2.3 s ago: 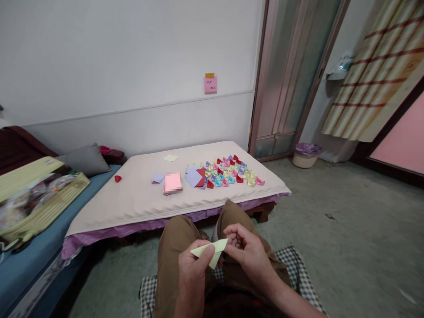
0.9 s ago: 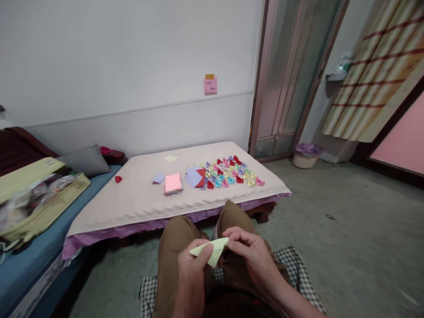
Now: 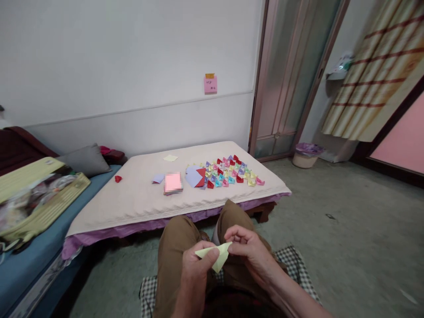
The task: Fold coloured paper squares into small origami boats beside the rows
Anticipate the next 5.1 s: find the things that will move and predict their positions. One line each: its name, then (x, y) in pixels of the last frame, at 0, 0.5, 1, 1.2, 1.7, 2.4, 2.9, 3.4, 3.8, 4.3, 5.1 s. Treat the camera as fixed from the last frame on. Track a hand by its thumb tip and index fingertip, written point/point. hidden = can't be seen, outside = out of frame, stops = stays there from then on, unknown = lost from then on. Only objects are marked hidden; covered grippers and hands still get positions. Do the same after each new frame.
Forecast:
left hand: (219, 248)/(219, 254) (220, 248)/(220, 255) (217, 245)/(218, 253) (218, 246)/(219, 254) (223, 253)/(222, 252) (213, 249)/(202, 229) (214, 255)/(207, 233) (223, 259)/(219, 247) (221, 254)/(221, 256) (221, 254)/(222, 255) (222, 258)/(223, 263)
right hand: (228, 249)/(227, 238) (227, 248)/(225, 248) (225, 233)/(224, 244) (221, 242)/(224, 250) (223, 247)/(229, 253) (232, 247)/(226, 238) (230, 252)/(229, 249) (226, 253)/(229, 259) (225, 251)/(225, 258) (227, 251)/(225, 252) (232, 255)/(226, 259)

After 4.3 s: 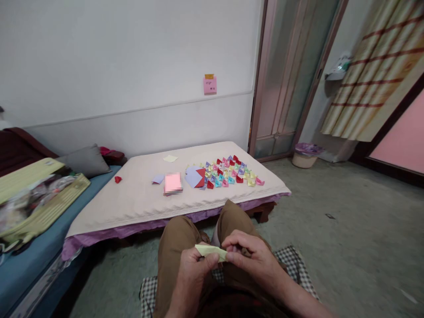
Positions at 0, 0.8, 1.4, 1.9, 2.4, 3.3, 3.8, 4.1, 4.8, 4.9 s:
pale yellow-green origami paper: (213, 253) (221, 259) (221, 258) (223, 263) (222, 261) (219, 258) (222, 261) stops
left hand: (221, 254)/(222, 255) (222, 258)/(223, 263) (219, 259)/(221, 266) (222, 264)/(222, 270) (218, 260)/(220, 265) (217, 258)/(216, 268) (218, 260)/(219, 269) (222, 262)/(222, 270) (221, 261)/(223, 265) (221, 262)/(223, 266)
right hand: (226, 251)/(224, 252) (231, 255)/(226, 259) (232, 253)/(226, 256) (233, 255)/(226, 259) (234, 258)/(228, 262) (232, 259)/(228, 261) (233, 254)/(227, 257) stops

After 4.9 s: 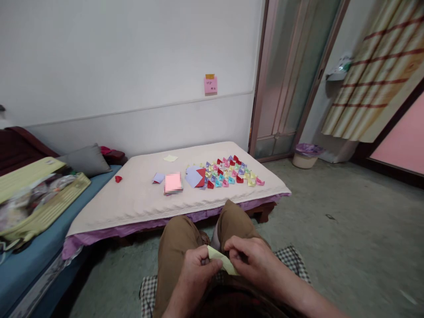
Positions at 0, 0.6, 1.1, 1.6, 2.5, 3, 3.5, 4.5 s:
left hand: (221, 261)/(223, 265) (225, 264)/(223, 262) (224, 262)/(225, 262) (221, 261)/(224, 265) (224, 266)/(225, 251) (221, 261)/(222, 246) stops
right hand: (235, 254)/(228, 258) (233, 255)/(229, 261) (235, 256)/(228, 264) (230, 257)/(225, 266) (230, 267)/(223, 270) (225, 265)/(228, 263) (225, 261)/(223, 266) (232, 260)/(233, 274)

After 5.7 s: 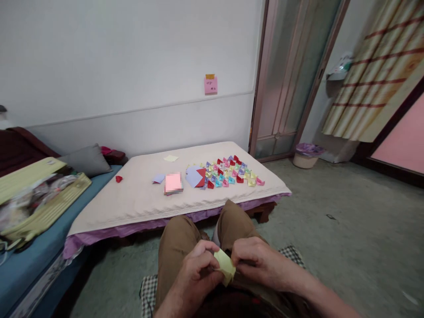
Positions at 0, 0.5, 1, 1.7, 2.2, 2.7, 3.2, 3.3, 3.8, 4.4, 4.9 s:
pale yellow-green origami paper: (225, 266) (221, 256) (220, 255) (220, 255) (221, 254) (220, 257) (219, 256) (219, 254) (220, 253) (219, 251) (220, 246)
left hand: (220, 272)/(220, 278) (216, 260)/(214, 267) (214, 255)/(209, 260) (217, 258)/(214, 260) (218, 257)/(215, 260) (215, 248)/(211, 264) (216, 244)/(217, 255) (218, 248)/(216, 252) (221, 253)/(215, 248) (216, 251)/(215, 249) (215, 254)/(216, 256)
right hand: (239, 264)/(237, 273) (232, 253)/(233, 255) (236, 257)/(224, 251) (226, 250)/(227, 248) (227, 249)/(225, 251) (224, 254)/(223, 252) (226, 253)/(218, 256) (226, 252)/(220, 258) (225, 247)/(228, 246) (223, 248)/(223, 249) (229, 254)/(226, 257)

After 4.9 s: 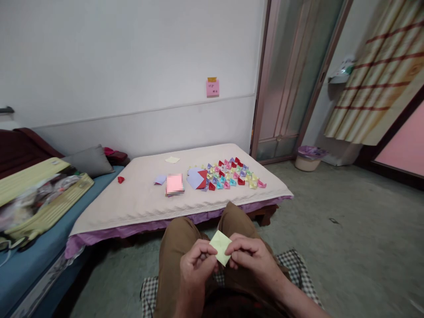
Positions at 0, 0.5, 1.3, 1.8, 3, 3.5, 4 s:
left hand: (217, 255)/(218, 258) (211, 245)/(203, 239) (213, 245)/(215, 243) (216, 253)/(224, 248) (218, 245)/(218, 250) (219, 249)/(219, 253) (217, 248)/(223, 246)
right hand: (230, 256)/(227, 258) (226, 245)/(230, 244) (232, 256)/(219, 249) (228, 252)/(216, 251) (222, 245)/(221, 247) (226, 252)/(217, 244) (233, 252)/(221, 255)

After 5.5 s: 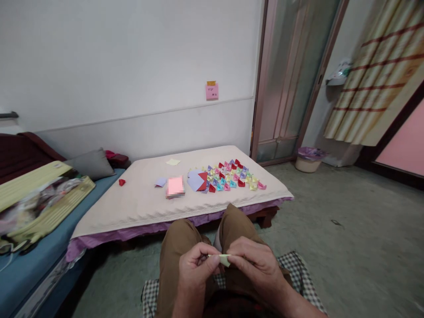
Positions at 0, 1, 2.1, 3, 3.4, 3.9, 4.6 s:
left hand: (220, 255)/(219, 260) (221, 254)/(222, 259) (223, 260)/(220, 242) (223, 250)/(221, 256) (222, 249)/(221, 253) (219, 251)/(216, 258) (216, 245)/(218, 251)
right hand: (230, 255)/(227, 267) (233, 251)/(231, 247) (227, 259)/(233, 257) (229, 251)/(233, 257) (227, 247)/(236, 259) (228, 256)/(224, 255) (225, 263)/(222, 245)

